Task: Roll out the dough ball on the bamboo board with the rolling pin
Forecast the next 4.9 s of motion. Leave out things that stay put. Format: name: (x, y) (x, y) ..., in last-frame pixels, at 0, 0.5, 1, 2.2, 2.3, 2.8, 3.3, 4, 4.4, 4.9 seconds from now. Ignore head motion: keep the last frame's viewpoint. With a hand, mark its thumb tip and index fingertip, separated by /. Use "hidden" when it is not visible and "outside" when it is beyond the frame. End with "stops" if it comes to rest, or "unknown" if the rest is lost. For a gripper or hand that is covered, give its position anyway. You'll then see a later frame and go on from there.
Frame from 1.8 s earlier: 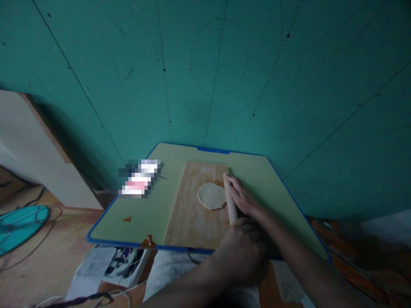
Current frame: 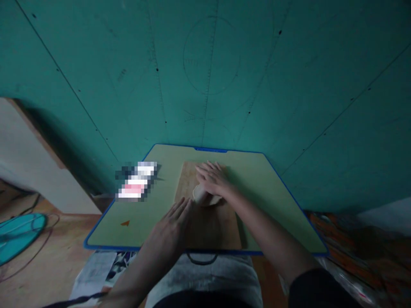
wooden rolling pin: (200, 197) (206, 204) (205, 191) (210, 197) (209, 200) (206, 192) (206, 185) (235, 174) (231, 177) (227, 178)
left hand: (178, 225)/(196, 201) (196, 210)/(194, 199) (201, 172)/(195, 177) (205, 192)/(205, 192) (203, 196)/(200, 195) (200, 174)/(194, 178) (198, 169)/(194, 173) (202, 218)/(203, 196) (198, 236)/(198, 209) (163, 199)/(172, 190)
right hand: (197, 174)/(195, 167) (218, 200)/(215, 186) (221, 188)/(221, 177) (223, 203)/(216, 189) (221, 203)/(215, 189) (218, 190)/(221, 180) (218, 178)/(219, 176) (239, 190)/(239, 195) (237, 192)/(238, 197) (233, 193)/(233, 194)

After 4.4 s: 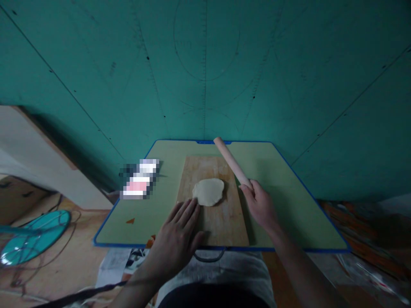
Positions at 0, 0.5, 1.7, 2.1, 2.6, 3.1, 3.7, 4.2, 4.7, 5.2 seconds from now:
wooden rolling pin: (236, 170) (232, 171) (217, 179) (215, 188) (212, 201) (212, 180) (213, 192) (211, 199) (211, 190) (212, 180)
left hand: (203, 232)/(202, 205) (165, 196)/(175, 186) (209, 165)/(205, 163) (206, 181)/(201, 182) (202, 215)/(200, 194) (203, 168)/(199, 157) (207, 193)/(201, 178) (202, 211)/(198, 194) (204, 184)/(197, 176) (202, 170)/(198, 166)
right hand: (242, 186)/(244, 190) (239, 186)/(239, 188) (233, 163)/(232, 163) (232, 183)/(227, 177) (229, 202)/(224, 187) unknown

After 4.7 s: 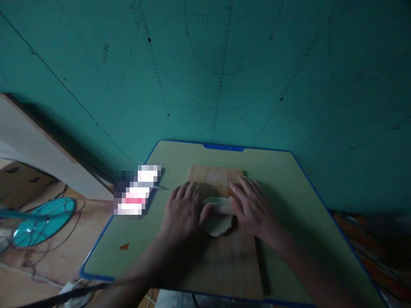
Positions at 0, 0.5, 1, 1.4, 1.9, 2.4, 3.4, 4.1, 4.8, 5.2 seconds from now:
wooden rolling pin: (217, 209) (219, 194) (215, 218) (213, 198) (212, 194) (213, 223) (211, 206) (212, 209) (210, 208) (215, 227)
left hand: (210, 204)/(202, 190) (208, 184)/(204, 177) (197, 230)/(201, 212) (208, 191)/(208, 190) (208, 191)/(209, 186) (209, 238)/(211, 216) (207, 202)/(204, 193) (216, 237)/(203, 203) (207, 231)/(196, 206) (209, 258)/(209, 228)
right hand: (230, 198)/(229, 185) (228, 179)/(228, 171) (231, 224)/(228, 204) (214, 192)/(214, 179) (212, 188)/(214, 177) (217, 234)/(214, 208) (214, 191)/(214, 181) (199, 206)/(196, 190) (192, 202)/(193, 191) (207, 246)/(200, 218)

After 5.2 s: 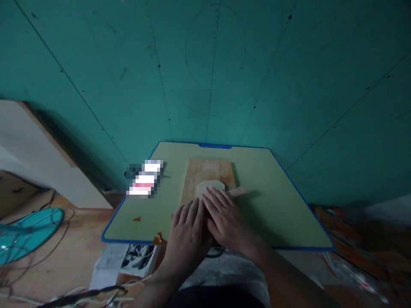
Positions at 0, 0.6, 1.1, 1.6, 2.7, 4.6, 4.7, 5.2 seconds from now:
wooden rolling pin: (211, 201) (197, 182) (205, 198) (206, 190) (208, 195) (241, 193) (241, 194) (246, 191)
flattened pale dough: (210, 190) (210, 190) (210, 190) (210, 190) (210, 190) (211, 192) (211, 192) (215, 174)
left hand: (207, 225)/(206, 200) (196, 196)/(187, 184) (202, 211)/(198, 193) (208, 181)/(206, 178) (210, 193)/(205, 182) (207, 186)/(200, 184) (206, 187)/(199, 180) (204, 182)/(206, 181)
right hand: (205, 217)/(198, 195) (184, 180)/(183, 174) (209, 208)/(203, 193) (225, 182)/(222, 177) (225, 195)/(220, 185) (259, 208)/(256, 201) (259, 208)/(256, 200) (262, 208)/(260, 199)

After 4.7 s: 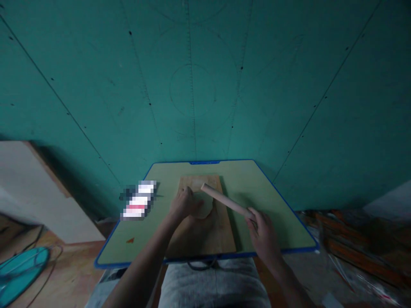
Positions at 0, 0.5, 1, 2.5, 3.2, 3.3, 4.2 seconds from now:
wooden rolling pin: (231, 204) (235, 201) (240, 198) (197, 195) (198, 212) (197, 212) (197, 196)
flattened pale dough: (201, 205) (200, 187) (198, 205) (192, 200) stops
left hand: (199, 201)/(192, 195) (194, 196)/(197, 195) (204, 219)/(205, 206) (188, 181)/(185, 180) (188, 212)/(183, 201) (188, 212)/(182, 200) (188, 185)/(184, 184)
right hand: (247, 217)/(245, 209) (250, 215)/(248, 208) (253, 215)/(252, 208) (204, 179)/(206, 178) (207, 214)/(206, 197) (206, 214)/(206, 198) (204, 188)/(204, 179)

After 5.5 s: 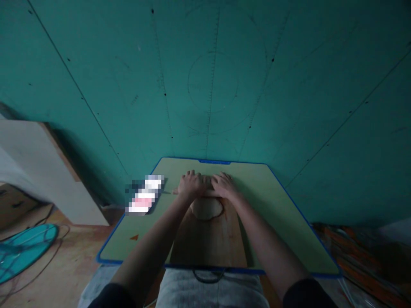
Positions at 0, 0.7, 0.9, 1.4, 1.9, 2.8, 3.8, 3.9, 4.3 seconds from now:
wooden rolling pin: (203, 192) (204, 214) (204, 209) (204, 193) (204, 212) (209, 206) (192, 217) (192, 211) (182, 210)
left hand: (205, 179)/(200, 180) (205, 228)/(198, 207) (207, 215)/(201, 199) (205, 184)/(202, 182) (201, 224)/(200, 209) (234, 241)/(240, 229) (195, 248)/(202, 233) (191, 244)/(200, 230) (170, 236)/(178, 222)
right hand: (212, 180)/(211, 179) (212, 231)/(210, 209) (213, 217)/(210, 200) (210, 186)/(212, 178) (213, 215)/(210, 199) (200, 189)/(188, 181) (184, 184)/(174, 180) (201, 184)/(192, 179) (200, 199)/(197, 199)

